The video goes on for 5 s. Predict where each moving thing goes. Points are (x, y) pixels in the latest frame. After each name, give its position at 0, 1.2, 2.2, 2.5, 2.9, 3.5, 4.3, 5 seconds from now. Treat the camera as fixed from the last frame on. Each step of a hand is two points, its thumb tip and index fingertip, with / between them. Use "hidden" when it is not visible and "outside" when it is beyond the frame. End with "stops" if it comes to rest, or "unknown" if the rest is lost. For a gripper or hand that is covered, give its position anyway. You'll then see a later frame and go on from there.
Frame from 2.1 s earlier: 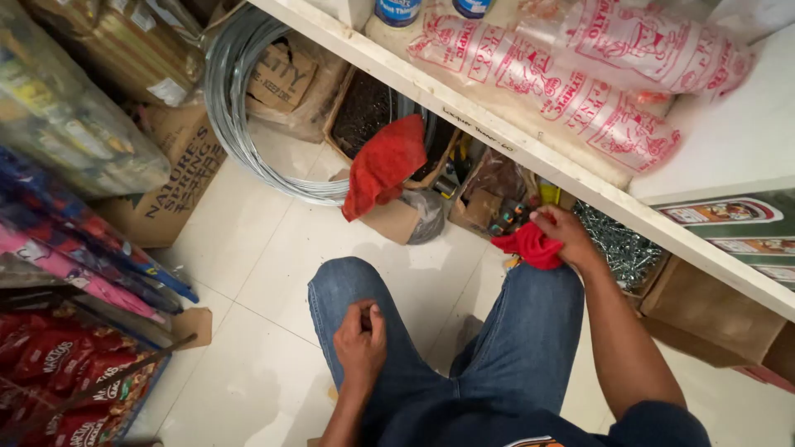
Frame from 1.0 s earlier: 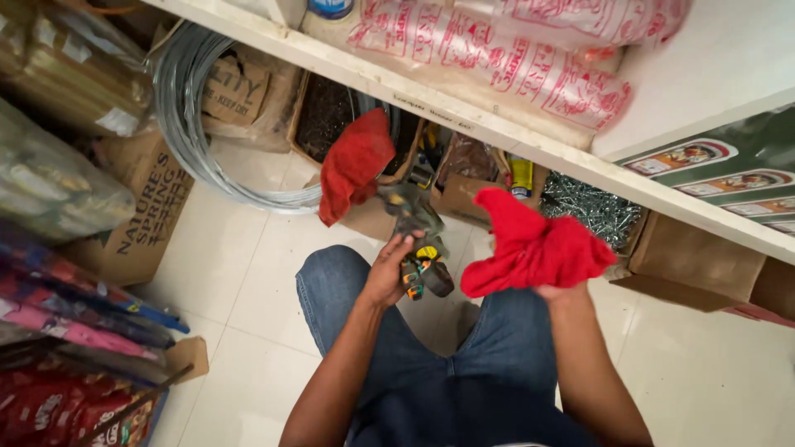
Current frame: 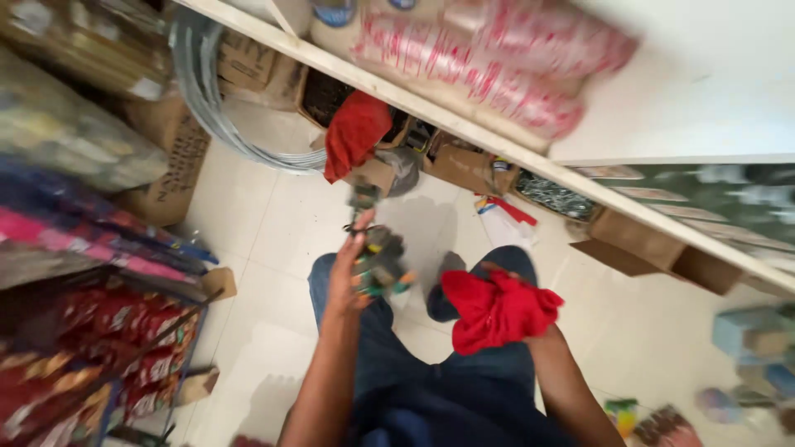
bright red cloth: (499, 310) (588, 410) (503, 326) (439, 284) (491, 222) (517, 226) (561, 147) (521, 344)
bunch of tape measures: (376, 248) (237, 175) (383, 234) (321, 243) (384, 249) (390, 246) (498, 322) (418, 311)
left hand: (361, 236)/(369, 212) (177, 139)/(224, 115) (343, 203)/(381, 172) (401, 227)/(389, 208) (496, 276)/(510, 245) (391, 220)/(418, 178) (419, 281)/(426, 188) (460, 290)/(467, 167)
right hand: (478, 277)/(455, 276) (591, 416)/(566, 371) (507, 377)/(505, 295) (417, 312)/(423, 228) (442, 275)/(488, 148) (546, 381)/(533, 213) (572, 144)/(599, 107) (525, 392)/(503, 281)

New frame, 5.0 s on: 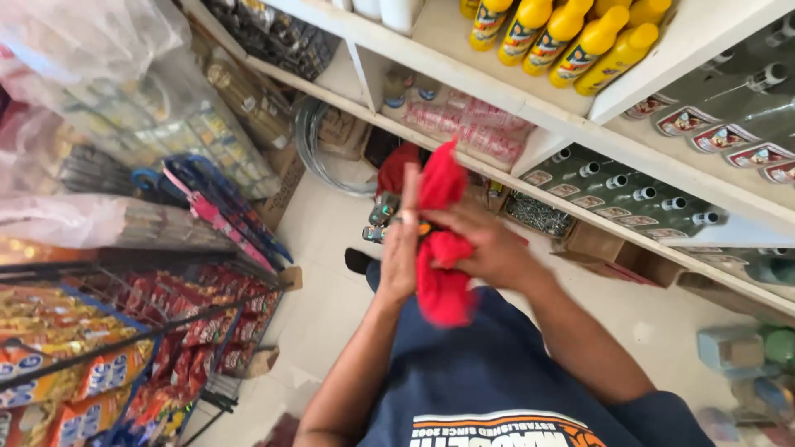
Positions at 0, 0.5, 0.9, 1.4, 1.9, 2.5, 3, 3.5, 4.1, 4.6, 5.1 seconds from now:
bright red cloth: (442, 248) (434, 251) (450, 260) (431, 264) (432, 273) (401, 263) (494, 200) (443, 249) (446, 234) (460, 221) (527, 209)
bunch of tape measures: (397, 223) (394, 218) (391, 214) (401, 233) (386, 236) (405, 239) (419, 241) (401, 234) (404, 251) (415, 239) (403, 235)
left hand: (412, 215)/(418, 174) (418, 208)/(423, 181) (412, 215)/(426, 183) (397, 212)/(416, 188) (385, 232)/(426, 172) (412, 207)/(421, 207) (405, 215)/(422, 199) (411, 213)/(425, 222) (412, 219)/(424, 202) (389, 216)/(405, 195) (395, 220)/(410, 206)
right hand: (442, 267)/(437, 223) (436, 265)/(428, 223) (447, 238)/(452, 233) (437, 276)/(426, 233) (423, 295)/(430, 211) (393, 256)/(391, 236) (487, 190)/(493, 182) (434, 232)/(453, 228) (439, 232)/(438, 218) (431, 230)/(429, 218) (460, 232)/(457, 218)

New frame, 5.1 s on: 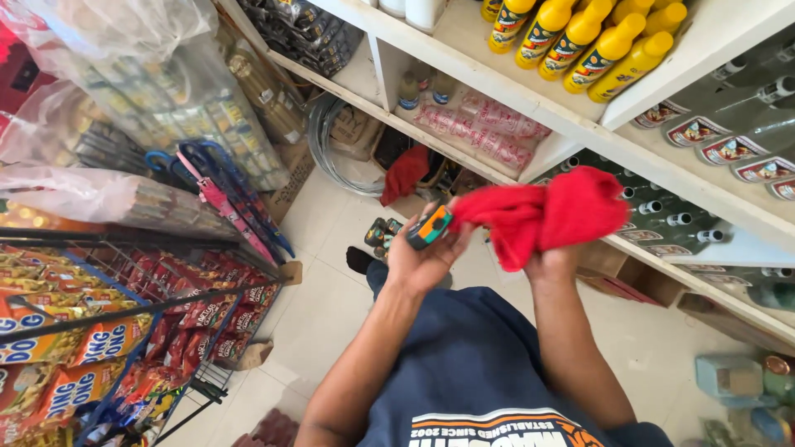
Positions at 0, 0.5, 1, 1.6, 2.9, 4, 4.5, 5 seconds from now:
bright red cloth: (547, 214) (426, 231) (446, 233) (467, 180) (425, 234) (437, 232) (454, 213) (448, 214)
bunch of tape measures: (420, 228) (413, 230) (407, 232) (442, 230) (417, 203) hidden (402, 211) (429, 228)
left hand: (413, 213)/(430, 201) (425, 227)/(434, 223) (386, 219)/(402, 214) (417, 214)/(427, 200) (392, 195)/(417, 180) (421, 201)/(428, 176) (434, 210)/(440, 188) (438, 223)/(444, 207)
right hand: (477, 231)/(475, 218) (440, 234)/(439, 204) (434, 281)/(430, 252) (444, 203)/(459, 183) (422, 266)/(427, 228) (428, 238)/(432, 201) (428, 260)/(440, 222) (446, 224)/(453, 212)

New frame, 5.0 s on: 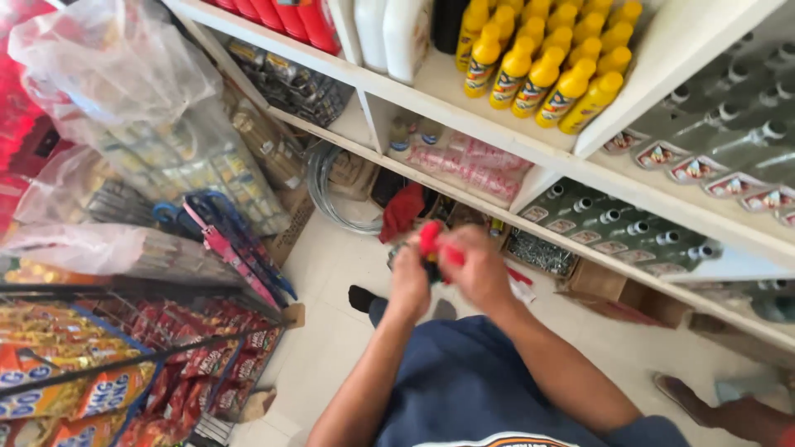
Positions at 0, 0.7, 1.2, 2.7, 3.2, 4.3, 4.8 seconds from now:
bright red cloth: (436, 243) (437, 253) (436, 259) (443, 225) (438, 216) (473, 204) (476, 222)
bunch of tape measures: (420, 258) (413, 250) (432, 273) (419, 233) (411, 206) (435, 221) (453, 256)
left hand: (427, 252)/(433, 238) (406, 226)/(421, 210) (408, 226)/(437, 218) (415, 191)/(423, 176) (405, 188)/(416, 158) (444, 196)/(455, 175) (449, 262)/(441, 217)
right hand: (434, 253)/(441, 242) (442, 272)/(447, 261) (438, 273)/(443, 261) (436, 239)/(448, 227) (443, 244)/(447, 237) (454, 225)/(476, 177) (458, 244)/(470, 213)

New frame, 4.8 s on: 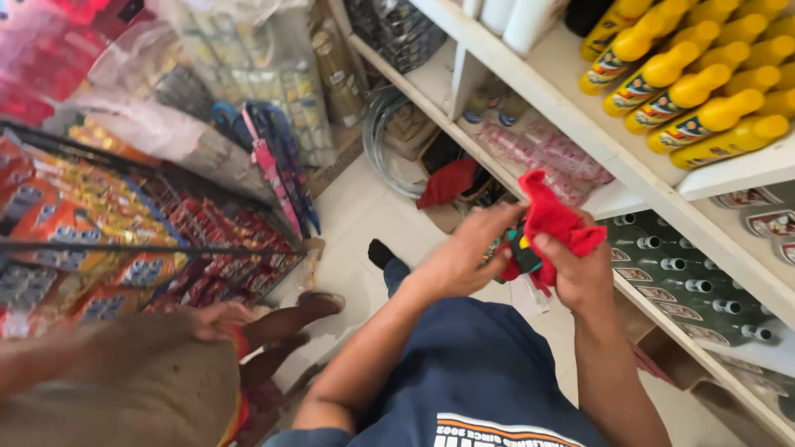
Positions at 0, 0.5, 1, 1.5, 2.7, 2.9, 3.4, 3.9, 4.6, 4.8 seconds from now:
bright red cloth: (554, 221) (521, 221) (514, 213) (526, 219) (451, 258) (438, 269) (475, 247) (510, 271) (513, 222) (508, 255)
bunch of tape measures: (517, 248) (451, 248) (480, 215) (486, 223) (403, 183) (411, 193) (392, 243) (456, 288) (468, 254) (459, 271)
left hand: (512, 253)/(522, 204) (494, 236)/(505, 246) (466, 221)/(467, 256) (497, 251)/(488, 258) (466, 223)/(456, 178) (475, 227)/(452, 162) (376, 250)/(365, 232) (442, 304)/(431, 314) (485, 271)/(477, 258) (475, 255)/(487, 240)
right hand: (526, 237)/(549, 209) (512, 249)/(548, 192) (493, 222)/(512, 205) (520, 215)/(530, 201) (444, 256)/(437, 218) (428, 267)/(437, 252) (473, 237)/(475, 229) (504, 262)/(502, 253) (480, 260)/(481, 247) (519, 236)/(527, 215)

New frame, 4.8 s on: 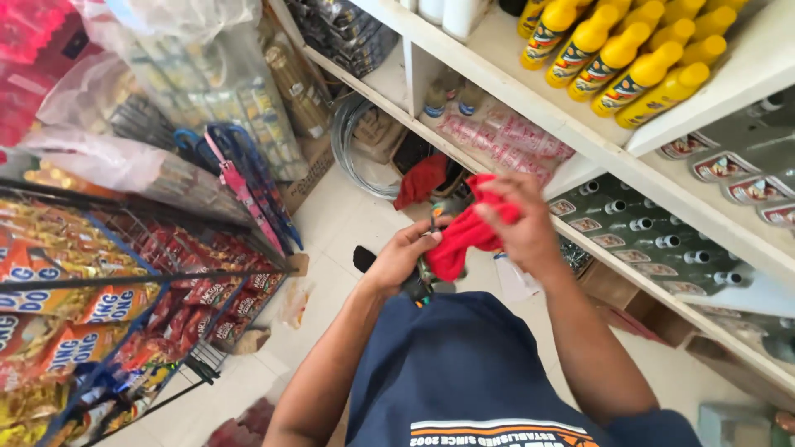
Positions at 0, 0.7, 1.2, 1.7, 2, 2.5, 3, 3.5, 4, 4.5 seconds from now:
bright red cloth: (470, 230) (425, 221) (432, 221) (473, 216) (509, 217) (530, 233) (472, 217) (430, 211) (474, 186) (436, 185)
bunch of tape measures: (427, 255) (425, 291) (428, 288) (454, 282) (480, 286) (485, 278) (454, 236) (416, 250) (405, 227) (416, 242)
left hand: (439, 236)/(450, 219) (444, 277)/(445, 279) (455, 278)/(446, 263) (445, 227)/(455, 248) (478, 226)/(497, 255) (502, 211)/(516, 247) (452, 190)/(460, 195) (392, 207)/(413, 208) (425, 228)/(407, 198) (428, 251)/(419, 220)
right hand: (476, 210)/(481, 188) (436, 246)/(441, 213) (441, 233)/(444, 215) (474, 229)/(491, 207) (506, 236)/(528, 219) (522, 257)/(549, 229) (469, 236)/(487, 201) (456, 200)/(462, 186) (481, 220)/(489, 224) (434, 198)/(438, 194)

